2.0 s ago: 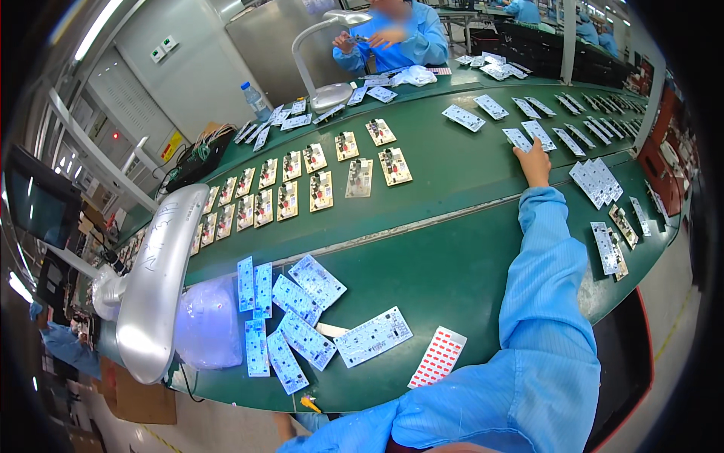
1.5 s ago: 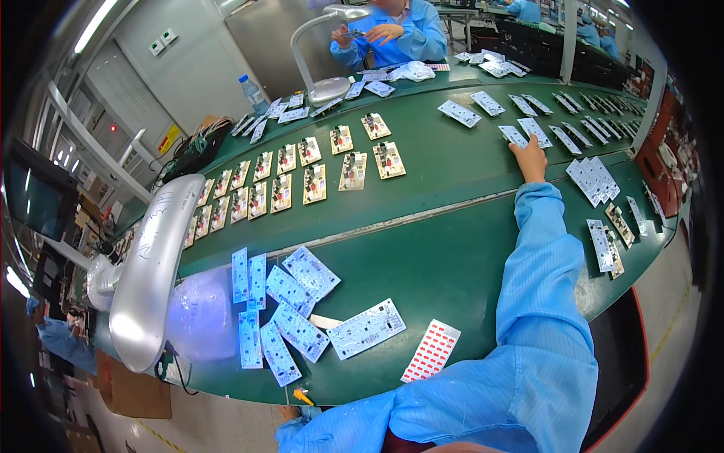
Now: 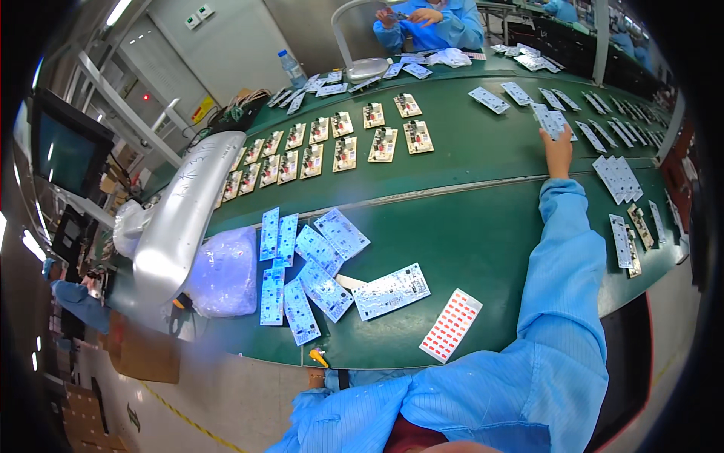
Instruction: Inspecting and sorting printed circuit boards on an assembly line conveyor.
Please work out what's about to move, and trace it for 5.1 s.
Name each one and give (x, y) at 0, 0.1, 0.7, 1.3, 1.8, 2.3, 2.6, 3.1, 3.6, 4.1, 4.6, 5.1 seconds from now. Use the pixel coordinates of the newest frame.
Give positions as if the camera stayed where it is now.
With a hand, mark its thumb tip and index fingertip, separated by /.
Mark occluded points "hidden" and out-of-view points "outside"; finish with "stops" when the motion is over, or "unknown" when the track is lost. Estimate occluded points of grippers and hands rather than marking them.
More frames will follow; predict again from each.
white printed circuit board: (550, 122) (539, 123) (495, 141) (489, 142) (418, 138) (286, 201) (264, 221) (261, 226) (262, 214) (257, 218) (263, 216) (276, 228)
left hand: (319, 367)/(316, 365) (322, 369)/(320, 367) (338, 383)/(338, 382) (297, 382)/(298, 383) (274, 354)/(268, 342) (281, 241)/(245, 207) (273, 255)/(224, 220) (270, 256)/(203, 226) (261, 247)/(198, 236) (257, 250)/(210, 229) (249, 239)/(239, 224) (227, 235)/(265, 221)
right hand: (539, 129)/(562, 123) (535, 130)/(558, 122) (500, 153)/(513, 129) (497, 158)/(508, 134) (435, 154)/(440, 120) (320, 203)/(286, 167) (293, 223)/(255, 187) (291, 231)/(255, 194) (285, 222)/(256, 176) (284, 218)/(256, 176) (286, 216)/(267, 175) (299, 227)/(271, 186)

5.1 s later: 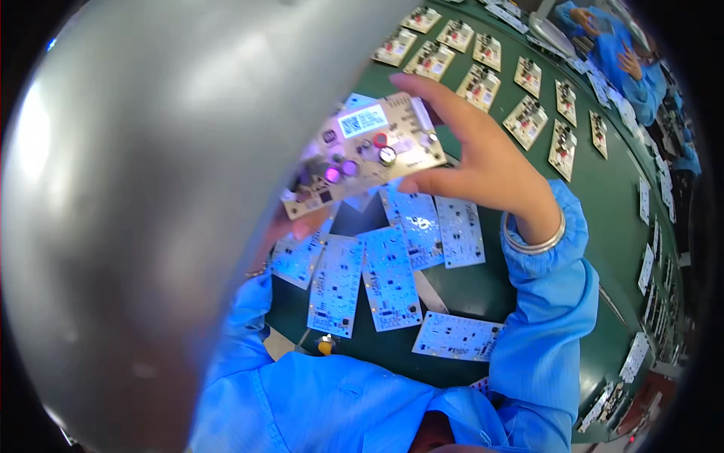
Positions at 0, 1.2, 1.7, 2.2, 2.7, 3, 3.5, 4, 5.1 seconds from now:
white printed circuit board: (362, 154) (579, 160) (589, 176) stops
white printed circuit board: (646, 268) (646, 268) (646, 268) (640, 257) (649, 241) (557, 173) (425, 206) (431, 205) (441, 213)
left hand: (260, 116)/(341, 122) (330, 182)/(363, 162) (309, 166)/(339, 134) (315, 174)/(323, 181) (309, 167)/(319, 176) (354, 207)/(344, 168) (368, 237)/(351, 163) (357, 238)/(319, 154) (393, 237)/(330, 133)
right hand: (406, 183)/(397, 79) (566, 193)/(598, 162) (584, 190)/(606, 188) (628, 255)/(648, 262) (636, 243)/(653, 251) (539, 203)/(569, 155) (438, 235)/(445, 159) (453, 238)/(484, 145) (486, 225)/(519, 135)

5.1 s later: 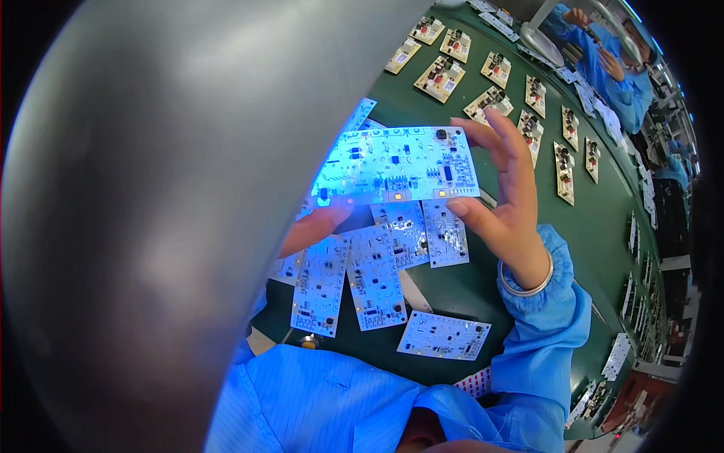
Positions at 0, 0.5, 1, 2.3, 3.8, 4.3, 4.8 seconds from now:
white printed circuit board: (390, 165) (406, 177) (424, 187) (383, 221) (433, 182) (607, 202) (588, 201)
left hand: (349, 208)/(289, 97) (336, 205)/(296, 105) (342, 225)/(294, 120) (315, 152)/(365, 180) (278, 168)/(380, 201) (311, 191)/(379, 222) (294, 157)/(368, 186)
right hand: (451, 201)/(485, 108) (486, 218)/(501, 117) (487, 228)/(538, 119) (435, 270)/(477, 185) (525, 148)/(470, 120) (608, 211)/(619, 203) (583, 225)/(607, 212)

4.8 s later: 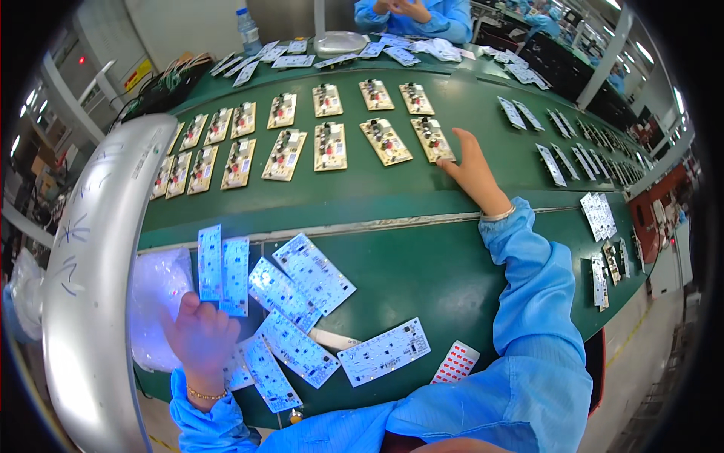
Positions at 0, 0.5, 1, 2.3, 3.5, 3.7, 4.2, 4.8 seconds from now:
white printed circuit board: (551, 165) (547, 161) (539, 149) (235, 280) (236, 310) (236, 309) (243, 304) (242, 299)
left hand: (159, 304)/(193, 298) (154, 297)/(184, 298) (193, 335)/(226, 313) (232, 322)/(160, 294) (258, 335)/(157, 314) (258, 337)/(155, 310) (262, 344)/(162, 323) (259, 337)/(187, 303)
right hand: (445, 161)/(457, 129) (543, 173)/(560, 157) (533, 165)/(555, 150) (268, 291)/(239, 228) (282, 299)/(254, 249) (283, 299)/(254, 250) (291, 290)/(265, 221) (297, 286)/(276, 218)

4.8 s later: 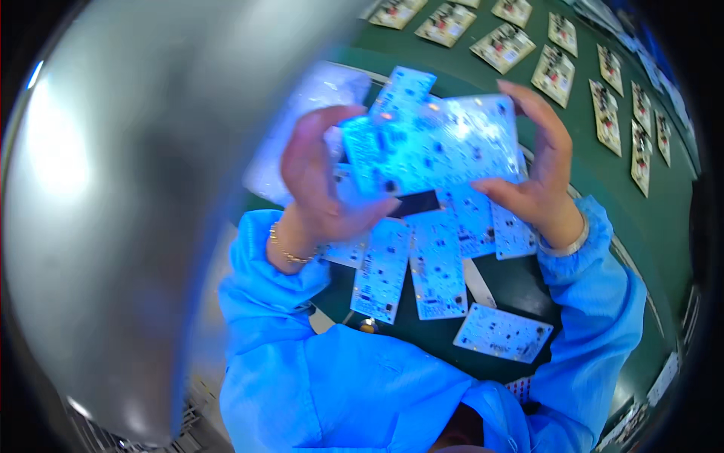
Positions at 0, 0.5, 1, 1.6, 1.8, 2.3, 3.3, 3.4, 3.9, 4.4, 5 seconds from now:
white printed circuit board: (430, 146) (473, 176) (466, 164) (454, 146) (463, 151) (439, 154) (407, 229) (408, 229) (454, 181) (586, 171) (666, 195)
white printed circuit board: (405, 91) (405, 91) (405, 91) (405, 91) (405, 91) (405, 91) (405, 91) (405, 91) (405, 91) (405, 91) (419, 113)
left hand: (396, 201)/(343, 108) (373, 213)/(325, 126) (348, 219)/(298, 134) (362, 198)/(270, 101) (358, 200)/(267, 99) (339, 173)/(341, 124) (342, 138)/(379, 132) (339, 134)/(372, 128) (365, 153)/(414, 210) (416, 247)/(426, 237) (407, 162)/(396, 131)
right hand: (476, 179)/(517, 95) (478, 197)/(530, 102) (457, 212)/(513, 98) (468, 180)/(524, 78) (472, 191)/(524, 77) (515, 162)/(516, 93) (497, 370)/(427, 263) (510, 361)/(438, 257) (546, 120)/(507, 130) (556, 196)/(536, 203) (674, 214)/(669, 215)

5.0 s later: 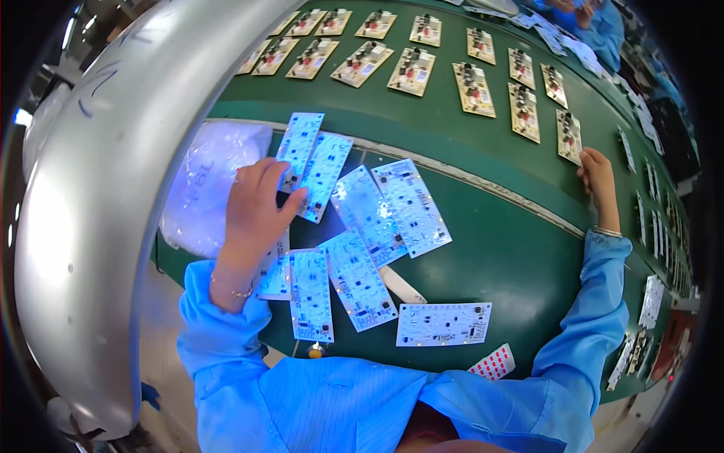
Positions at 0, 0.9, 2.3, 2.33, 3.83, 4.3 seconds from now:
white printed circuit board: (297, 148) (289, 136) (320, 176) (321, 175) (309, 188) (324, 186)
left hand: (298, 190)/(285, 167) (286, 179)/(231, 126) (283, 233)/(152, 272) (287, 232)/(155, 270) (307, 259)/(216, 206) (300, 242)/(212, 212)
right hand: (584, 148)/(579, 152) (333, 153)/(322, 66) (338, 207)/(329, 94) (338, 206)/(330, 94) (371, 209)/(348, 96) (370, 207)/(358, 111)

